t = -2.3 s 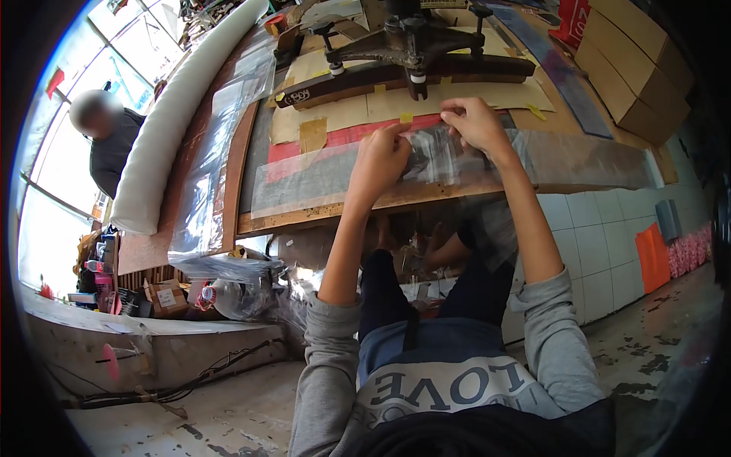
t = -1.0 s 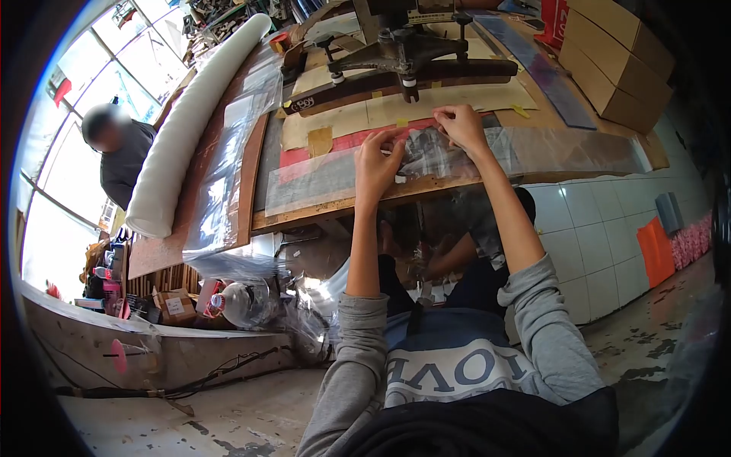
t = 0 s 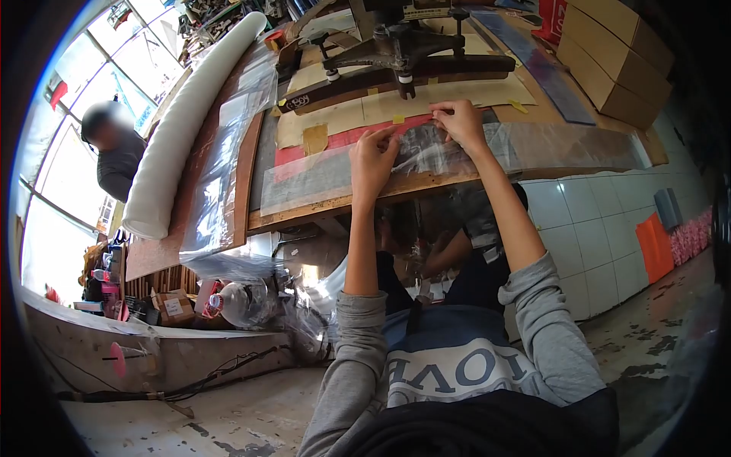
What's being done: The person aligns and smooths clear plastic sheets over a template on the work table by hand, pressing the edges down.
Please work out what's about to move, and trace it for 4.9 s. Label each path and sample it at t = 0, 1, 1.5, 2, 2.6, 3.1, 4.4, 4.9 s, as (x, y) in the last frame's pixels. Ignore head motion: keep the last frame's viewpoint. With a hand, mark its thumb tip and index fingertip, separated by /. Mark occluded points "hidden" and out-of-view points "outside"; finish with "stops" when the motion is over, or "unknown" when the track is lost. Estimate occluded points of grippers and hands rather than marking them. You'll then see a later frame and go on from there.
left hand: (395, 140)/(392, 128) (394, 137)/(390, 126) (394, 137)/(390, 128) (396, 138)/(390, 130) (396, 138)/(391, 130) (395, 140)/(391, 130) (414, 167)/(424, 167) (413, 164)/(424, 164)
right hand: (435, 111)/(431, 107) (435, 111)/(430, 108) (435, 111)/(430, 108) (435, 111)/(429, 109) (435, 111)/(430, 109) (435, 110)/(430, 109) (437, 107)/(438, 95) (449, 107)/(439, 102)

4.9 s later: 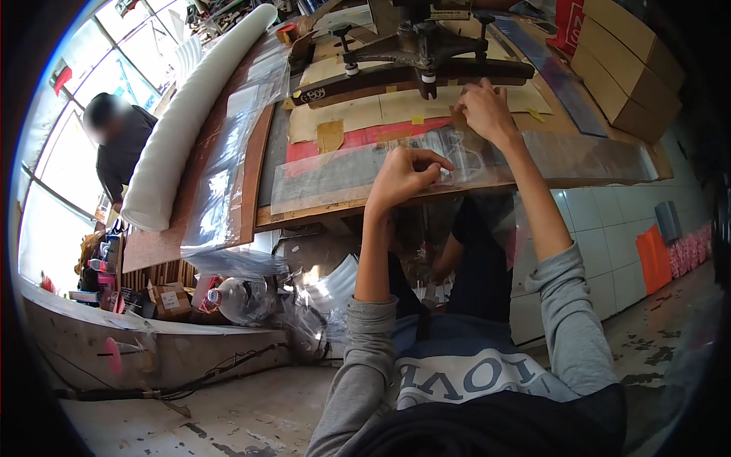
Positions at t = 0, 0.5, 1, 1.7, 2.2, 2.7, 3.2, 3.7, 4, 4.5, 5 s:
long clear plastic sheet: (457, 159) (447, 158) (448, 158) (443, 155) (439, 153) (441, 154) (441, 152) (442, 156) (442, 157) (437, 157) (434, 156)
left hand: (436, 167)/(445, 168) (416, 124)/(413, 117) (421, 140)/(418, 119) (420, 142)/(412, 110) (419, 142)/(411, 106) (420, 142)/(408, 109) (419, 141)/(409, 109) (423, 132)/(406, 108) (412, 127)/(398, 104) (404, 120)/(399, 99) (403, 118)/(398, 97)
right hand: (470, 111)/(460, 105) (459, 123)/(445, 112) (455, 123)/(463, 86) (457, 124)/(463, 95) (458, 122)/(461, 100) (457, 122)/(460, 100) (461, 121)/(466, 97) (453, 120)/(463, 102) (444, 118)/(453, 101) (445, 113)/(452, 96) (446, 111)/(452, 93)

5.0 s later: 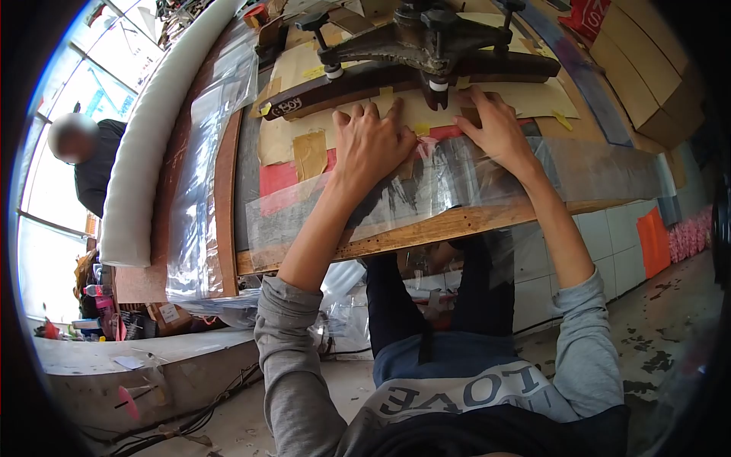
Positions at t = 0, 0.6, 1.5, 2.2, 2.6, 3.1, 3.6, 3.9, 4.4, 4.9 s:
left hand: (402, 129)/(395, 99) (405, 124)/(399, 94) (420, 132)/(403, 100) (423, 129)/(403, 97) (421, 126)/(400, 96) (411, 122)/(405, 102) stops
right hand: (457, 117)/(465, 93) (461, 115)/(468, 92) (459, 132)/(461, 106) (464, 122)/(458, 97) stops

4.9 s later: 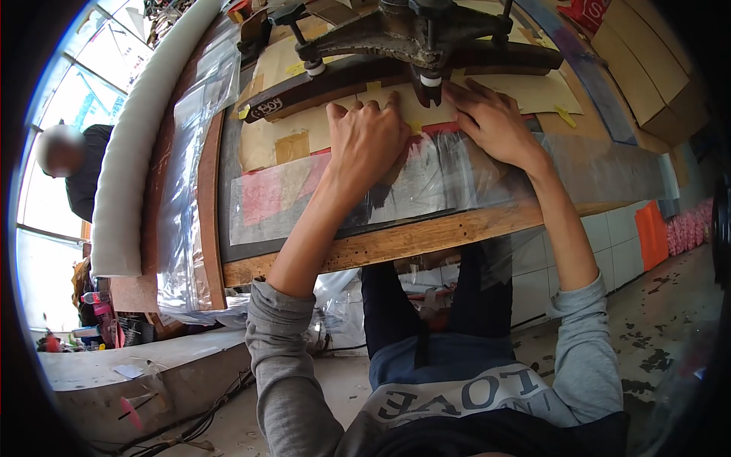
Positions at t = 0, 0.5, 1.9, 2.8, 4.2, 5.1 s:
left hand: (398, 122)/(394, 94) (397, 121)/(393, 94) (458, 180)/(424, 177) (452, 179)/(430, 176) (418, 144)/(395, 156) (394, 123)/(376, 133)
right hand: (457, 113)/(448, 87) (456, 113)/(449, 89) (462, 143)/(485, 154) (461, 145)/(485, 157) (468, 120)/(492, 142) (469, 134)/(455, 118)

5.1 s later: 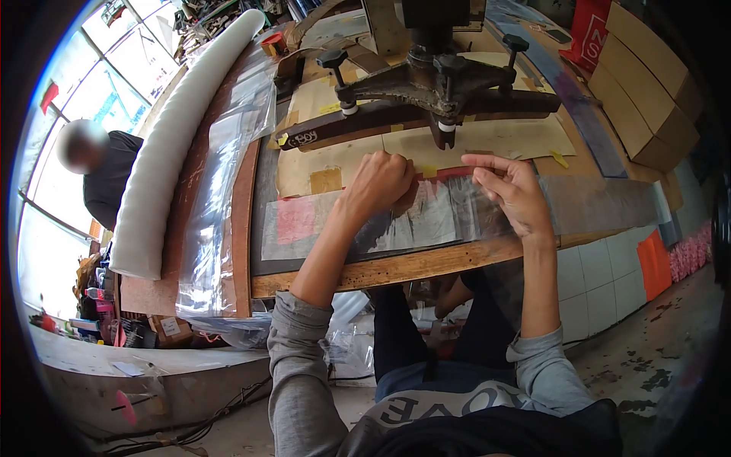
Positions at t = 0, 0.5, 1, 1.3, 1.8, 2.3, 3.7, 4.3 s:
long clear plastic sheet: (448, 211) (454, 211) (455, 212) (457, 211) (459, 214) (458, 217) (467, 222) (502, 220)
left hand: (415, 166)/(399, 173) (418, 168)/(395, 179) (431, 200)/(403, 181) (422, 209)/(408, 181) (450, 210)/(448, 175) (449, 210)/(434, 186) (294, 239)/(283, 226) (516, 239)/(516, 192)
right hand: (475, 176)/(464, 163) (521, 267)/(507, 245) (540, 289)/(536, 286) (627, 269)/(623, 269) (466, 193)/(465, 174) (461, 199)/(461, 180) (587, 133)/(577, 129) (611, 148)/(603, 138)

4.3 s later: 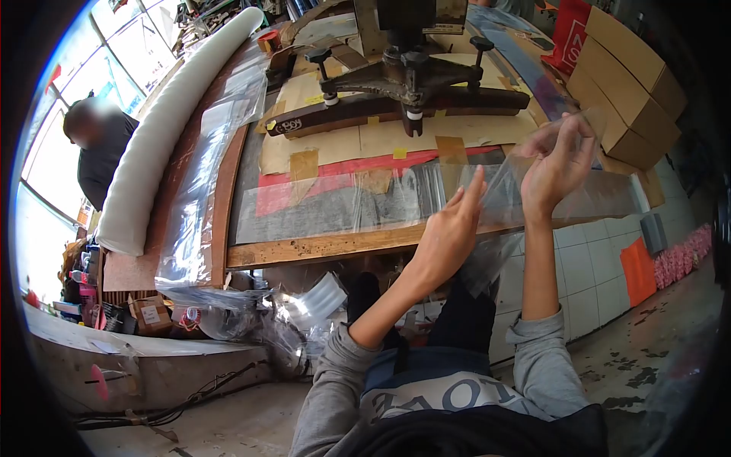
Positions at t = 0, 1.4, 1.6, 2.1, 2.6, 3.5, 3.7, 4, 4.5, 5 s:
long clear plastic sheet: (463, 190) (437, 200) stops
left hand: (479, 212)/(476, 165) (427, 219)/(411, 189) (406, 198)/(395, 180) (398, 194)/(391, 179) (406, 197)/(395, 178) (409, 196)/(393, 178) (409, 198)/(393, 179) stops
right hand: (566, 118)/(558, 111) (458, 164)/(449, 161) (444, 158)/(436, 158) (439, 150)/(433, 153) (438, 149)/(433, 163) (438, 145)/(432, 152) stops

